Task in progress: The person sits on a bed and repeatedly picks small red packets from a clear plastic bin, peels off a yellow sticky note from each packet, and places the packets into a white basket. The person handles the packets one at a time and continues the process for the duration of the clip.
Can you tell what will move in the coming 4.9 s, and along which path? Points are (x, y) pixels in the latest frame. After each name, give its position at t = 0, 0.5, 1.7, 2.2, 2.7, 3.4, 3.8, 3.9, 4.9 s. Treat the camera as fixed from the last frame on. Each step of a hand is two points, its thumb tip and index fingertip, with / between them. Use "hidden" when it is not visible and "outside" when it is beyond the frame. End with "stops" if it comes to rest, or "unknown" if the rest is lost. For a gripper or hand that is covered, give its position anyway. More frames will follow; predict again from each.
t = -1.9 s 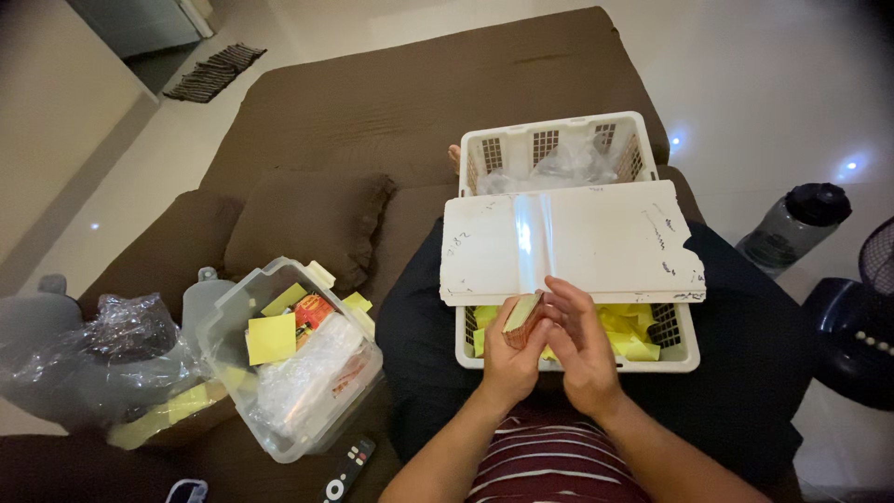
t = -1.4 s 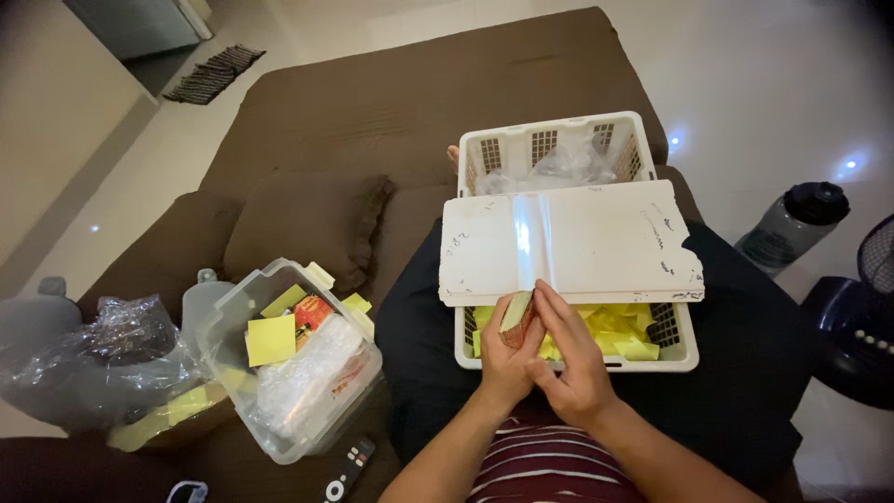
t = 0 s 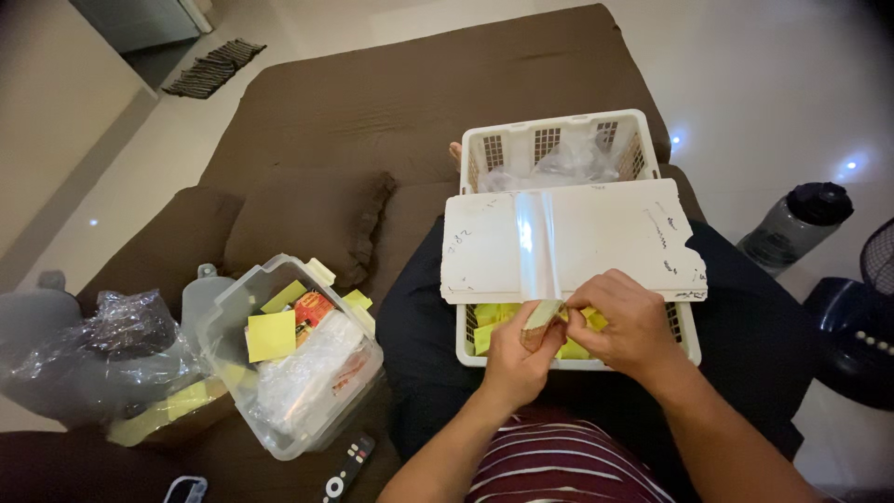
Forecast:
stack of red labels with yellow backing: (539, 323) (538, 321) (529, 323) (536, 326) (529, 327) (491, 255) (507, 223) (502, 229) (500, 318)
red snack label: hidden hidden hidden (614, 284) (575, 365) (578, 187) (573, 173) (572, 177) (543, 267)
left hand: (562, 328)/(563, 309) (561, 330)/(565, 311) (555, 329)/(560, 313) (561, 340)/(563, 320) (556, 342)/(558, 318) (498, 267)/(493, 253) (520, 235)/(515, 226) (515, 240)/(510, 230) (506, 328)/(504, 302)
right hand: (572, 311)/(575, 303) (589, 284)/(592, 281) (562, 311)/(566, 306) (612, 287)/(617, 286) (579, 350)/(578, 337) (561, 261)/(603, 193) (546, 253)/(580, 187) (544, 267)/(585, 193) (549, 260)/(553, 236)

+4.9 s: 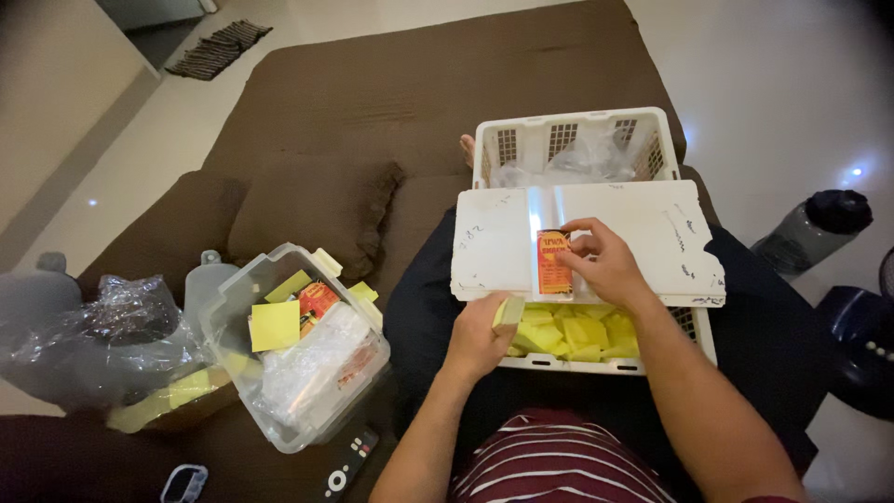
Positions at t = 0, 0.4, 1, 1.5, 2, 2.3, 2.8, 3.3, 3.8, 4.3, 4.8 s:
stack of red labels with yellow backing: (508, 313) (554, 332) (549, 332) (550, 331) (520, 313) (499, 315) (537, 317) (527, 315) (528, 319) (516, 308) (521, 312)
red snack label: (555, 263) (548, 259) (547, 264) (547, 266) (639, 257) stops
small clear plastic bag: (549, 240) (549, 240) (549, 240) (547, 243) (635, 239) (636, 243) (639, 235) stops
left hand: (513, 322)/(513, 297) (546, 350)/(554, 318) (545, 349)/(548, 327) (547, 349)/(549, 328) (535, 327)/(537, 304) (515, 305)/(518, 297) (556, 318)/(551, 294) (544, 309)/(533, 288) (541, 312)/(531, 290) (545, 308)/(536, 288) (553, 320)/(546, 298)
right hand: (560, 256)/(564, 231) (551, 255)/(557, 231) (547, 231)/(545, 203) (541, 215)/(561, 170) (644, 223)/(658, 191) (633, 234)/(648, 215) (560, 317)/(553, 292) (534, 397)/(550, 287) (548, 404)/(548, 287) (547, 380)/(541, 294) (537, 347)/(545, 293)

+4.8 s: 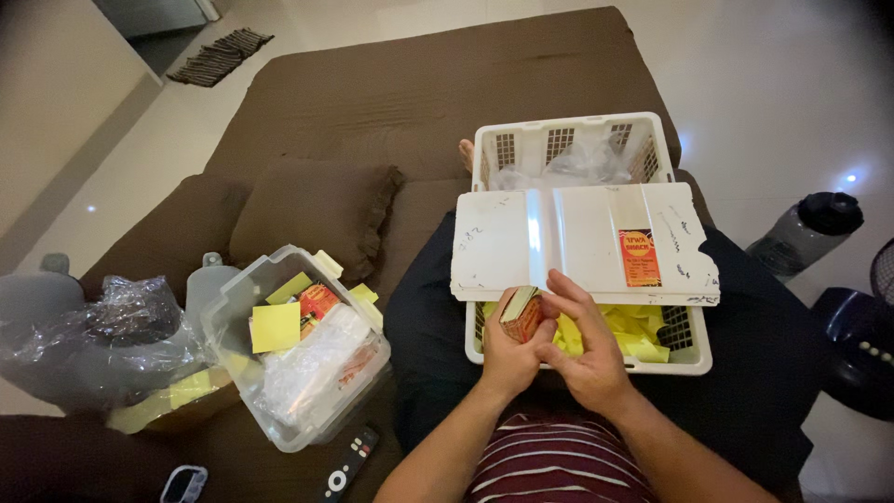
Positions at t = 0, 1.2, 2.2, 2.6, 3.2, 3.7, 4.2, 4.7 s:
stack of red labels with yellow backing: (521, 313) (522, 321) (555, 337) (550, 338) (547, 343) (512, 318) (529, 307) (534, 309)
red snack label: hidden (611, 201) (546, 260) (544, 266) (598, 244) (631, 252) (635, 261) (635, 261)
small clear plastic bag: (546, 242) (546, 242) (546, 242) (546, 242) (592, 237) (628, 234) (632, 242) (632, 242)
left hand: (552, 320)/(545, 299) (524, 325)/(521, 305) (549, 354)/(557, 318) (541, 352)/(547, 325) (546, 355)/(550, 327) (527, 314)/(532, 299) (539, 314)/(541, 288) (546, 315)/(543, 291)
right hand: (536, 345)/(544, 292) (591, 283)/(628, 223) (553, 257)/(561, 240) (543, 238)/(539, 218) (608, 209)/(639, 170) (613, 230)/(634, 205) (548, 309)/(542, 285) (550, 328)/(549, 280)

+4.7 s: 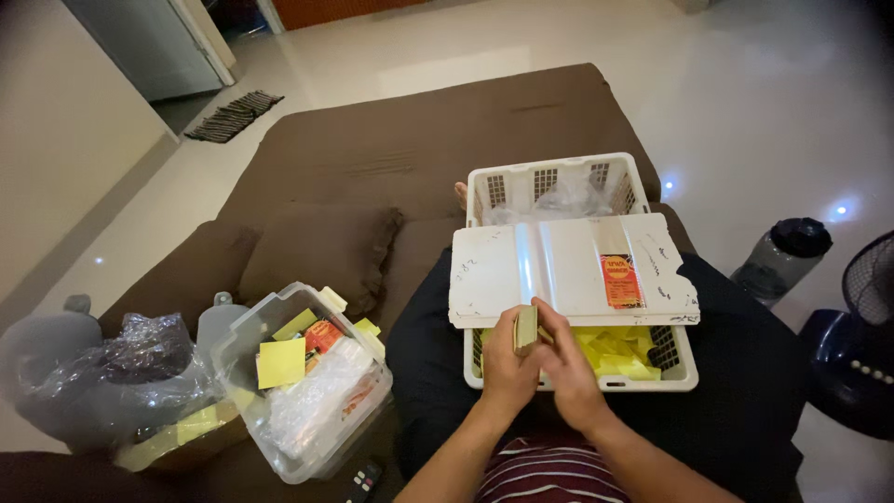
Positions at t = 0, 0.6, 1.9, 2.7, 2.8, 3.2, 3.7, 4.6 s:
left hand: (538, 336)/(534, 312) (545, 328)/(536, 305) (546, 332)/(535, 311) (551, 339)/(547, 315) (551, 341)/(547, 314) (558, 345)/(555, 321) stops
right hand: (540, 347)/(539, 302) (526, 363)/(547, 300) (541, 379)/(547, 303) (575, 343)/(545, 308) (578, 340)/(545, 312) (560, 319)/(551, 318) (554, 333)/(547, 305) (560, 331)/(559, 318)

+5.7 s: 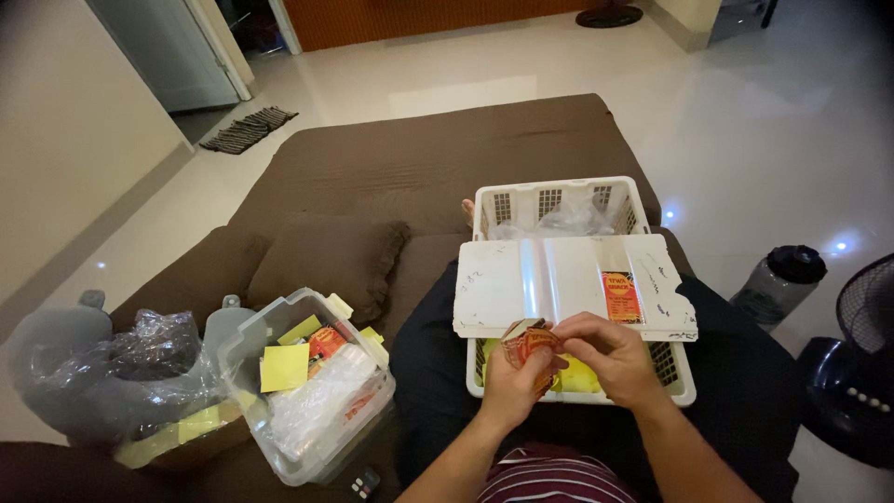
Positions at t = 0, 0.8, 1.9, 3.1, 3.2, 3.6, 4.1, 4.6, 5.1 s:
stack of red labels with yellow backing: (528, 345) (545, 351) (548, 351) (530, 353) (531, 353) (521, 348) stops
left hand: (547, 349)/(552, 330) (562, 359)/(563, 339) (565, 363)/(566, 345) (552, 360)/(557, 343) (551, 361)/(557, 343) (546, 354)/(550, 337) (545, 351)/(550, 333) (541, 353)/(544, 335) (547, 357)/(548, 333)
right hand: (567, 346)/(559, 336) (578, 346)/(571, 333) (583, 333)/(584, 323) (561, 339)/(567, 329) (563, 340)/(570, 330) (554, 359)/(561, 351) (551, 358)/(553, 345) (550, 355)/(559, 332) (548, 351)/(554, 329)

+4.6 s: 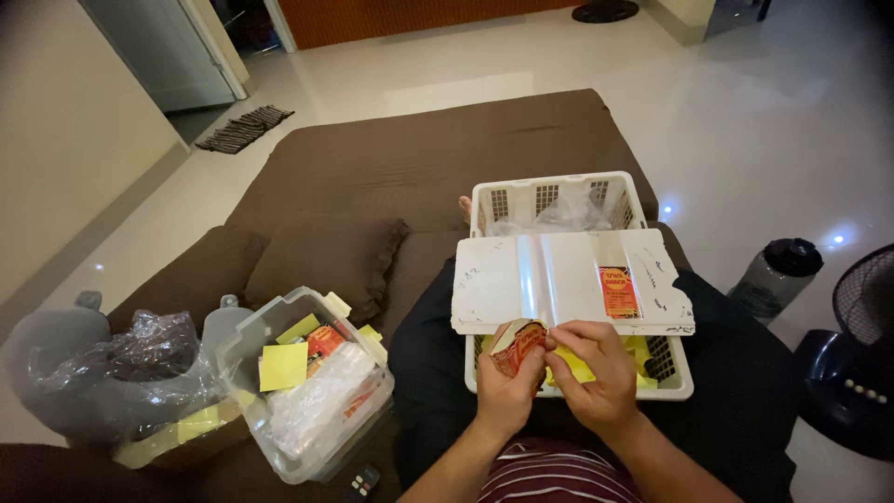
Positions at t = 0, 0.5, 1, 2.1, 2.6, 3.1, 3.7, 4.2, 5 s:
stack of red labels with yellow backing: (517, 345) (521, 349) (526, 354) (532, 357) (522, 362) (507, 356) (494, 349) (497, 352) (543, 367)
red snack label: hidden hidden hidden (592, 319) (572, 354) (645, 292) (550, 279) (540, 299) (538, 300)
yellow backing paper: hidden hidden hidden hidden (579, 363) (547, 350) (535, 366) (535, 366) hidden
left hand: (538, 350)/(541, 332) (545, 354)/(545, 330) (551, 359)/(551, 334) (558, 369)/(555, 342) (546, 361)/(550, 338) (525, 364)/(523, 337) (502, 362)/(496, 334) (501, 364)/(499, 336) (539, 386)/(543, 359)
right hand: (548, 353)/(556, 330) (545, 348)/(551, 327) (552, 335)/(560, 328) (602, 314)/(607, 301) (562, 367)/(560, 348) (660, 290)/(670, 280) (565, 270)/(571, 258) (547, 296)/(543, 259) (542, 291)/(547, 256)

